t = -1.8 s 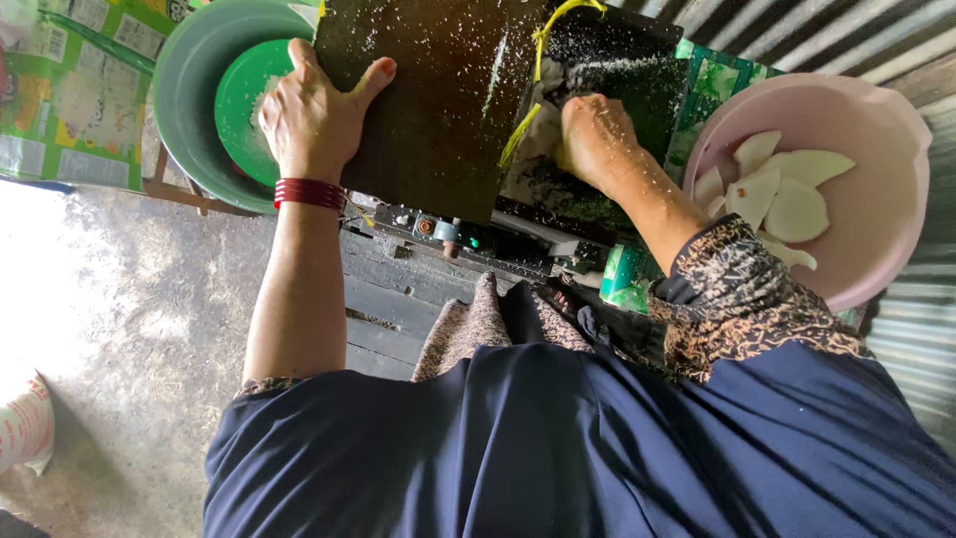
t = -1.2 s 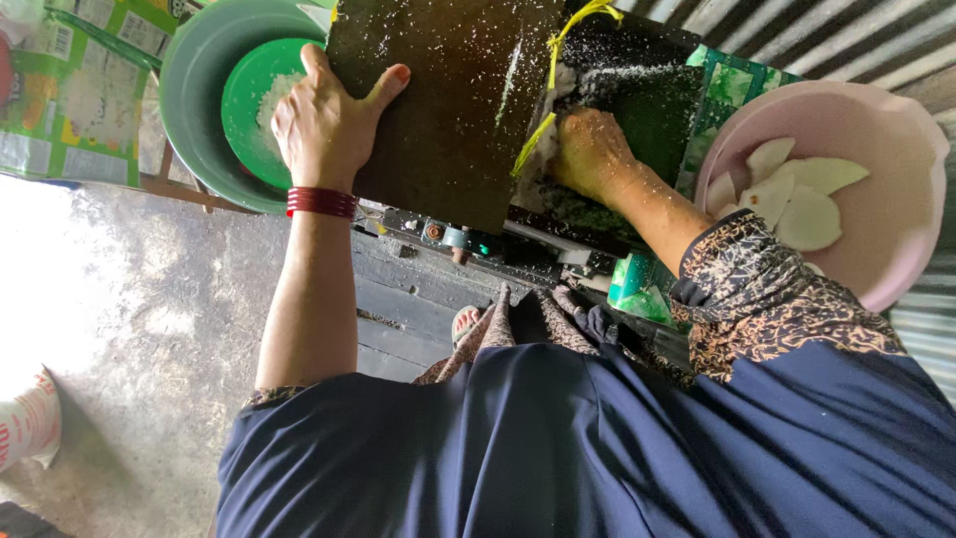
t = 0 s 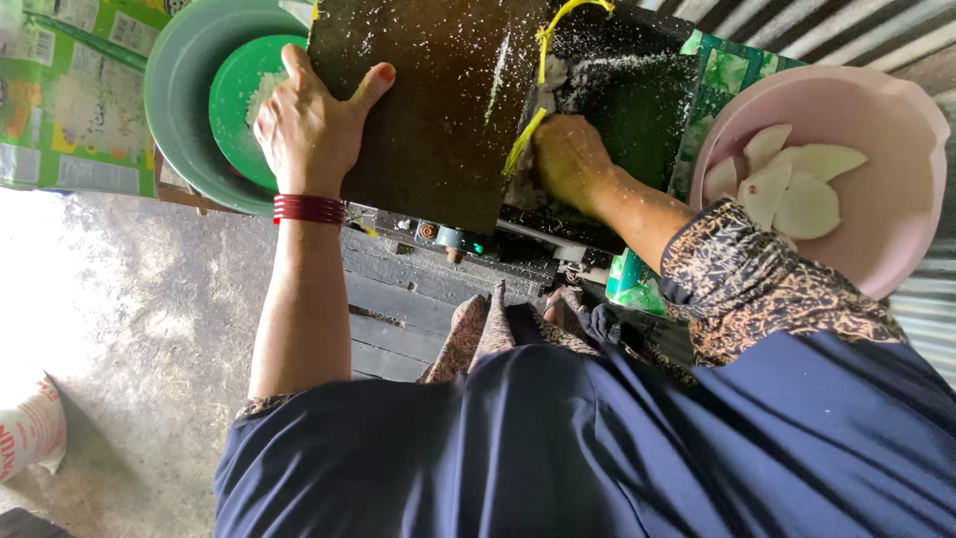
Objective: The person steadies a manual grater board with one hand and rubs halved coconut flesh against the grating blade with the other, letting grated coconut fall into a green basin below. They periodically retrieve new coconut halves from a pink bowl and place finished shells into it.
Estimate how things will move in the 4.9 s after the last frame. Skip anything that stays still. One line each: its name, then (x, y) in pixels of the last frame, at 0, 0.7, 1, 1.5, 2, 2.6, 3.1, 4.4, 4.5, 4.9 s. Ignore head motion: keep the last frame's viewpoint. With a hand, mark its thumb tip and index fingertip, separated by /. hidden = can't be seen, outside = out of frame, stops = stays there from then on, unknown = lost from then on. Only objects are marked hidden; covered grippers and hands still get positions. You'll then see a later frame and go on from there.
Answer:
white coconut piece: (766, 143) (797, 134) (809, 131) (569, 99) (555, 105) (544, 115) (549, 122) hidden hidden hidden
left hand: (392, 72)/(305, 74) (349, 86)/(269, 82) (358, 82)/(273, 81) (381, 66)/(293, 68) (387, 65)/(299, 69) (390, 71)/(303, 74) (389, 70)/(303, 74) (391, 69)/(301, 71) (391, 68)/(304, 73) (382, 71)/(292, 69)
right hand: (543, 153)/(540, 156) (748, 123)/(748, 119) (761, 137)/(771, 116) (562, 121)/(572, 115) (583, 120)/(588, 111) (546, 139)/(559, 135) (565, 137)/(571, 130) (551, 150)/(550, 148) (546, 156)/(540, 152) (533, 158)/(521, 144)

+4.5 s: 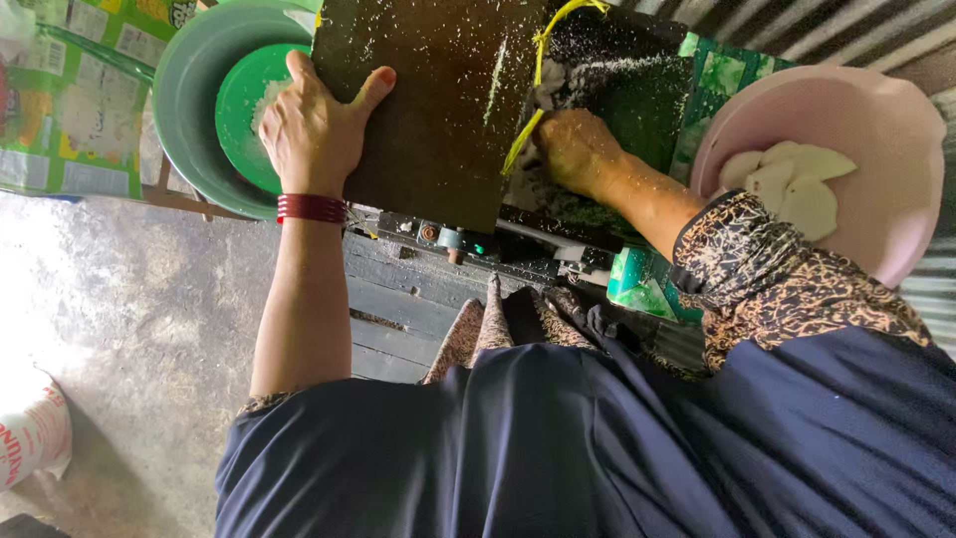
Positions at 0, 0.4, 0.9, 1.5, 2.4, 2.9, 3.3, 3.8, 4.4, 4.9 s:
white coconut piece with brown spot: (768, 185) (768, 185) (735, 179) (665, 120) (556, 118) (551, 117) (554, 133) (545, 139) (544, 141) (544, 147)
left hand: (392, 74)/(308, 79) (383, 76)/(296, 76) (349, 94)/(276, 88) (381, 72)/(288, 64) (389, 76)/(305, 84) (389, 74)/(305, 81) stops
right hand: (546, 159)/(540, 155) (533, 161)/(521, 148) (738, 187)/(741, 180) (736, 89)/(697, 66) (573, 140)/(571, 119) (554, 145)/(557, 112) (574, 148)/(578, 136) (561, 156)/(568, 123) (561, 162)/(570, 142) (560, 156)/(565, 149)

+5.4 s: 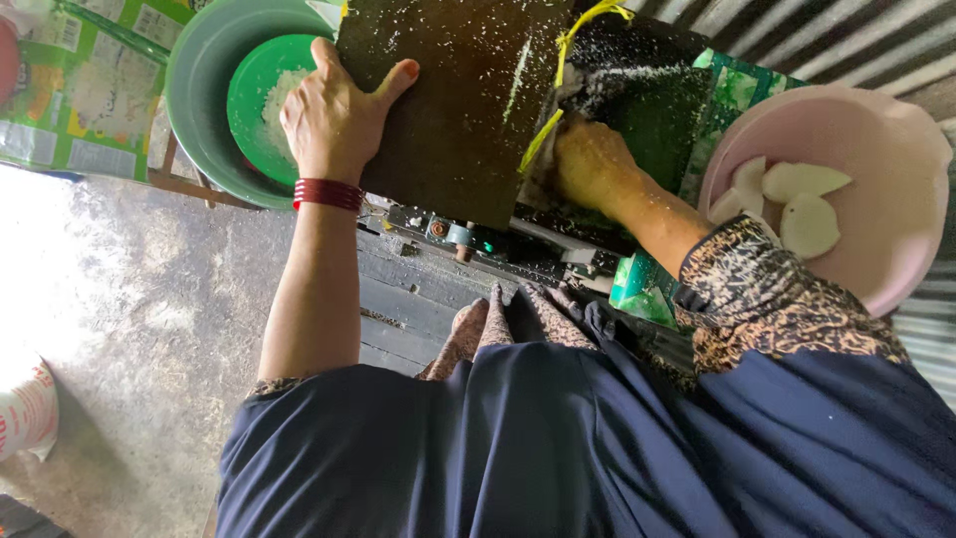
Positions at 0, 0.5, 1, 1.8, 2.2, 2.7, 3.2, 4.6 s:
long curved coconut piece: (762, 227) (762, 227) (762, 227) (762, 227) (742, 230) (748, 101) (590, 121) (580, 125)
left hand: (415, 69)/(329, 66) (410, 67)/(323, 62) (414, 73)/(329, 69) (375, 84)/(301, 70) (367, 85)/(292, 75) (395, 67)/(308, 58) (408, 62)/(317, 57) (407, 70)/(322, 69)
right hand: (554, 164)/(560, 143) (586, 157)/(585, 159) (576, 165)/(577, 170) (543, 119)/(543, 115) (712, 259)/(771, 220) (754, 138)/(769, 87) (599, 125)/(587, 95) (607, 149)/(609, 143)

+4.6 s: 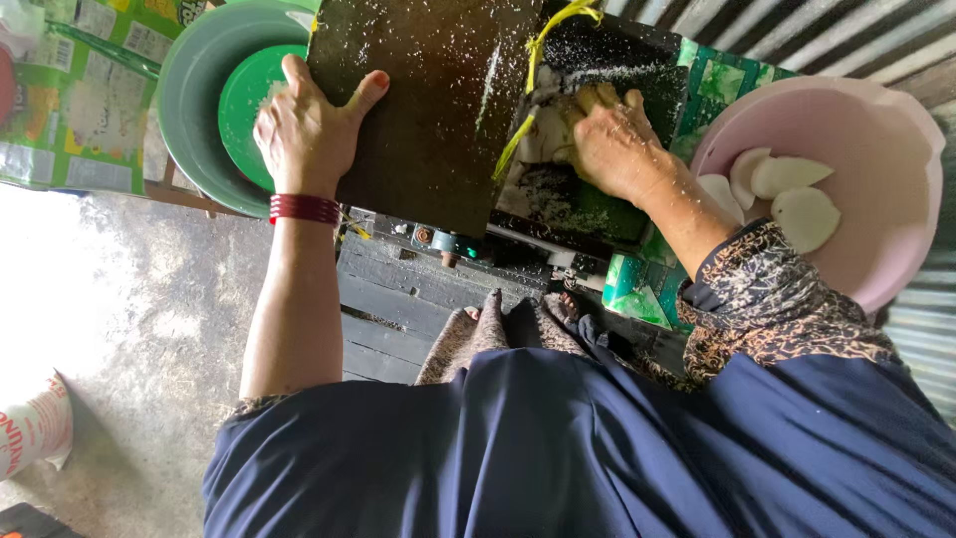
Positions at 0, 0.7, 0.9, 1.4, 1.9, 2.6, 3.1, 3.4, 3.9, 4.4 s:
long curved coconut piece: (560, 127) (549, 145) (544, 145) (557, 143) (547, 151) hidden hidden hidden hidden hidden
right hand: (596, 147)/(599, 141) (568, 162)/(566, 141) (561, 159)/(556, 133) (584, 165)/(597, 161) (569, 170)/(574, 163) (561, 163)/(564, 154) (602, 177)/(612, 169) (562, 194)/(560, 181) (580, 150)/(582, 148) (559, 155)/(561, 138)

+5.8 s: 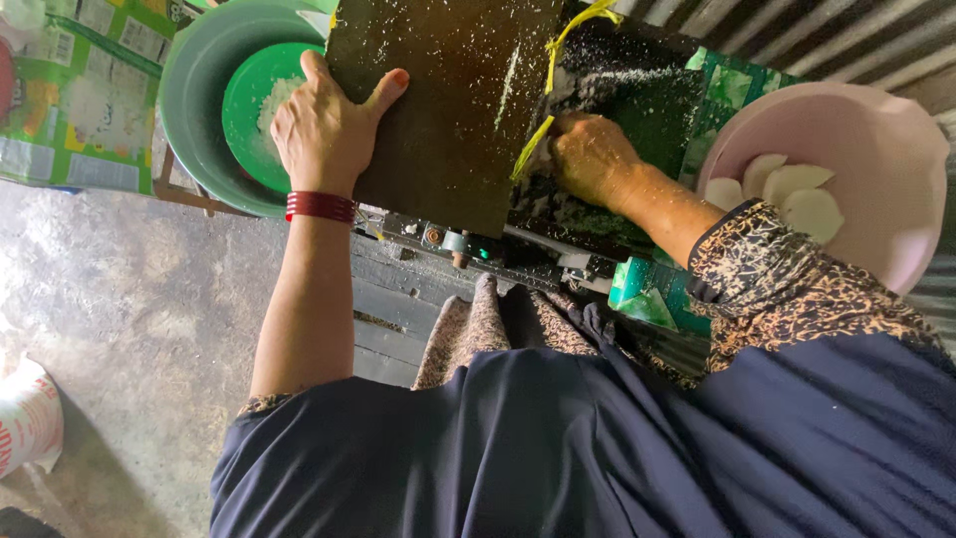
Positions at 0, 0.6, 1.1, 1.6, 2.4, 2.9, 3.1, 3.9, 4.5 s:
pointed white coconut piece: (796, 181) (796, 181) (796, 181) (796, 181) (808, 124) (568, 122) (566, 123) (572, 129) (560, 140)
left hand: (406, 77)/(321, 80) (401, 79)/(317, 81) (402, 79)/(319, 82) (380, 90)/(296, 79) (381, 82)/(295, 78) (396, 74)/(311, 76) (398, 75)/(309, 74) (398, 77)/(313, 78) (400, 84)/(317, 84)
right hand: (555, 159)/(562, 156) (566, 144)/(577, 146) (562, 178)/(563, 176) (534, 180)/(535, 173) (855, 139)/(863, 98) (595, 162)/(601, 130) (594, 150)/(600, 135) (591, 152)/(586, 117) (582, 164)/(584, 156)

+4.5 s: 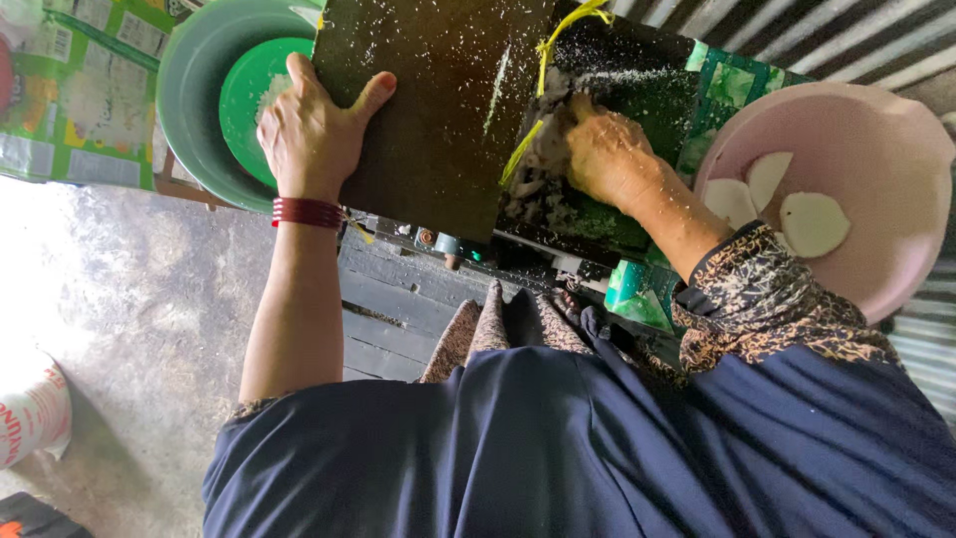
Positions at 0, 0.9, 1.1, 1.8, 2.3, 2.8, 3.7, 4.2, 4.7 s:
white coconut wedge: (768, 178) (768, 178) (768, 178) (768, 178) (768, 178) (768, 178) (761, 163) (704, 103) (542, 170)
left hand: (394, 82)/(310, 82) (395, 75)/(310, 78) (395, 74)/(309, 76) (401, 79)/(314, 77) (399, 75)/(313, 76) (395, 77)/(305, 74) (354, 91)/(279, 79) (377, 77)/(286, 63) (390, 70)/(303, 71)
right hand: (581, 162)/(583, 155) (583, 158)/(581, 146) (581, 152)/(589, 147) (560, 161)/(561, 145) (543, 160)/(541, 142) (547, 155)/(552, 155) (760, 171)/(754, 168) (725, 115)/(712, 111) (557, 182)/(565, 178)

